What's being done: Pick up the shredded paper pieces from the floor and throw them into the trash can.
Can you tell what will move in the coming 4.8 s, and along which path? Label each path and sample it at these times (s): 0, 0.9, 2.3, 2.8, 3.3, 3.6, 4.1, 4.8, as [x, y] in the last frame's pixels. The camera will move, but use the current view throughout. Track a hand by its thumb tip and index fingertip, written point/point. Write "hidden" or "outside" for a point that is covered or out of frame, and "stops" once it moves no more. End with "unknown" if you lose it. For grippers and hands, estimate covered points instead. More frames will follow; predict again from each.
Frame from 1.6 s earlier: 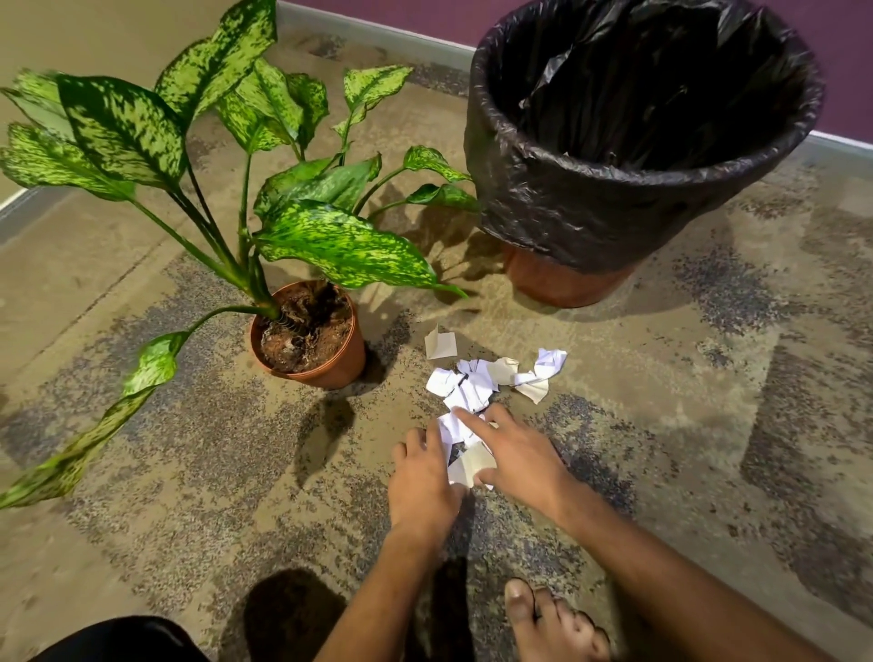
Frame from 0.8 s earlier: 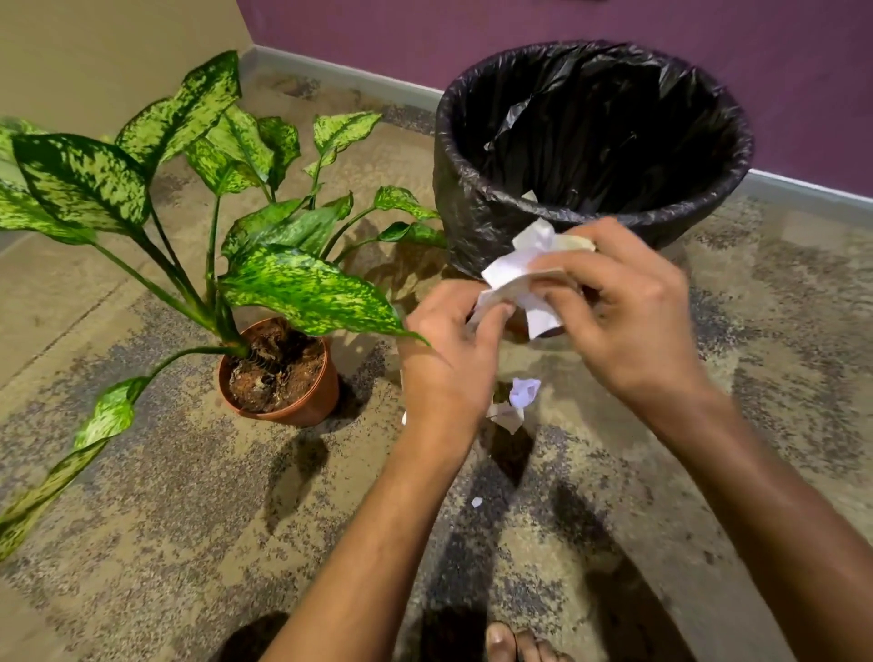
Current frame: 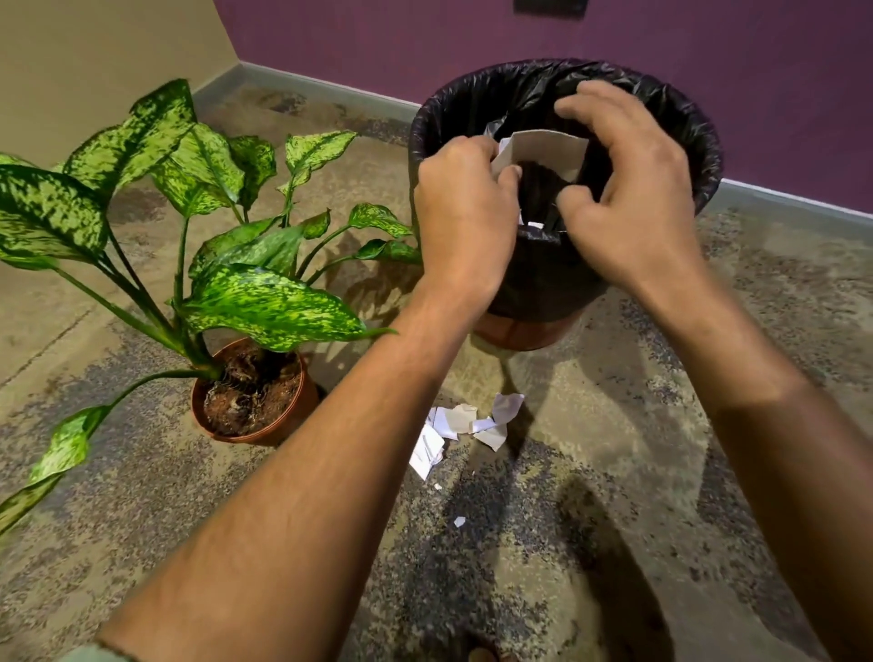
bunch of cream and white paper scraps: [487, 419] [487, 419] [487, 419] [487, 419] [486, 420] [486, 420] [441, 439] [526, 162]
bunch of white paper scraps: [430, 440] [430, 440] [430, 440] [430, 440] [430, 440] [425, 434] [421, 441] [459, 364]
left hand: [518, 160]/[508, 153] [413, 461]/[408, 433] [445, 458]/[448, 453] [568, 157]/[568, 152] [502, 364]/[505, 325] [447, 463]/[402, 414] [421, 460]/[418, 420] [466, 375]/[463, 347]
right hand: [584, 182]/[572, 95] [460, 531]/[452, 502] [481, 456]/[474, 454] unknown

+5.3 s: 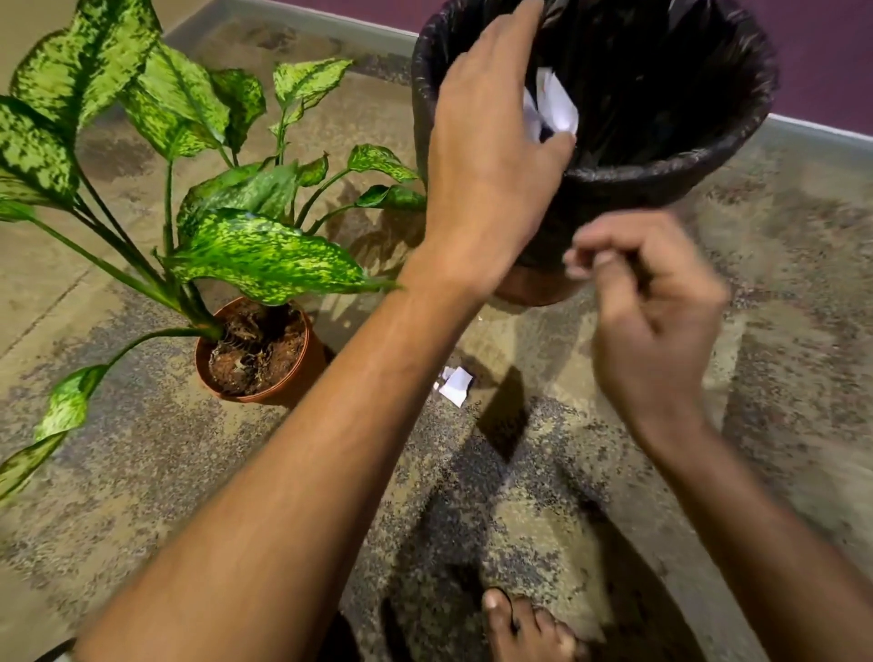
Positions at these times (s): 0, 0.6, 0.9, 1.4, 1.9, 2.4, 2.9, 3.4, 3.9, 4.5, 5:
small white paper scraps: [454, 385] [454, 385] [441, 392] [462, 352] [487, 296] [531, 199] [606, 33] hidden hidden hidden hidden
square beige paper scrap: [406, 350] [406, 350] [412, 350] [422, 387] [419, 390] [437, 317] [563, 106] hidden hidden hidden hidden
left hand: [552, 129]/[519, 15] [433, 408]/[402, 354] [422, 404]/[413, 332] [408, 423]/[425, 367] [406, 422]/[424, 366] [443, 371]/[434, 315] [543, 124]/[549, 78] [498, 320]/[510, 291] [420, 456]/[396, 410] [416, 461]/[393, 415] [419, 465]/[396, 415]
right hand: [606, 253]/[577, 241] [454, 410]/[463, 319] [444, 405]/[423, 370] [470, 356]/[453, 340] [471, 357]/[455, 350] [449, 331]/[448, 329] outside [526, 200]/[507, 186] [472, 380]/[464, 362] [485, 379]/[470, 370] [475, 524]/[500, 522]

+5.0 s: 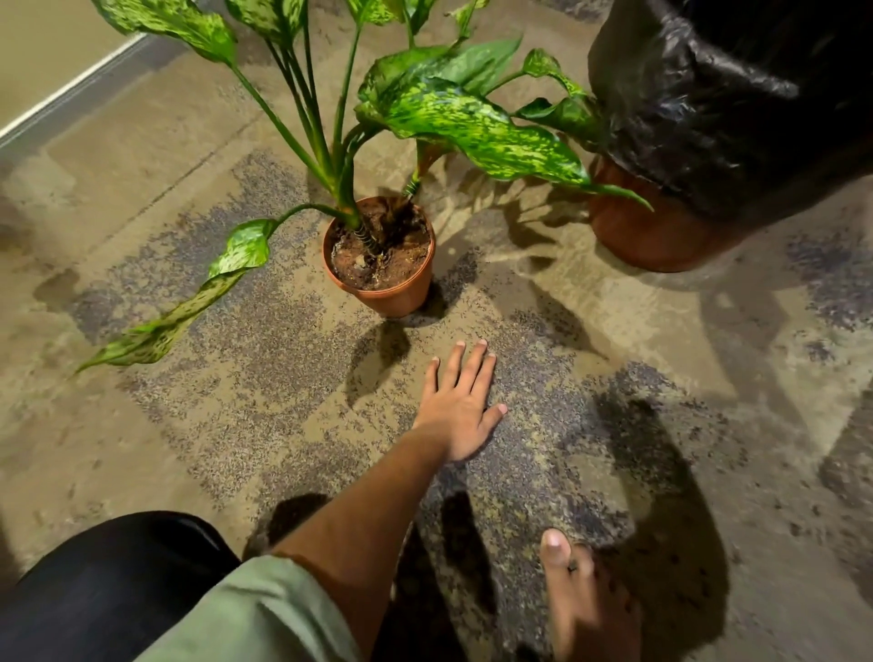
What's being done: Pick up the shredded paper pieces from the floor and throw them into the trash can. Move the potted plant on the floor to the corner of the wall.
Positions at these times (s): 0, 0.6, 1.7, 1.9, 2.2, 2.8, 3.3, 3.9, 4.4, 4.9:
leafy plant in terracotta-colored pot: [379, 252] [379, 252] [380, 249] [382, 249] [383, 250] [382, 244] [332, 93] hidden hidden hidden
left hand: [505, 398]/[489, 348] [492, 396]/[458, 347] [391, 308]/[340, 235] [393, 306]/[342, 233] [394, 306]/[345, 234] [393, 302]/[343, 236] [345, 146]/[261, 39] unknown
right hand: [586, 455]/[585, 468] [557, 340]/[544, 328] [374, 304]/[382, 201] [375, 301]/[394, 198] [377, 302]/[401, 203] [381, 299]/[396, 197] [307, 130]/outside unknown

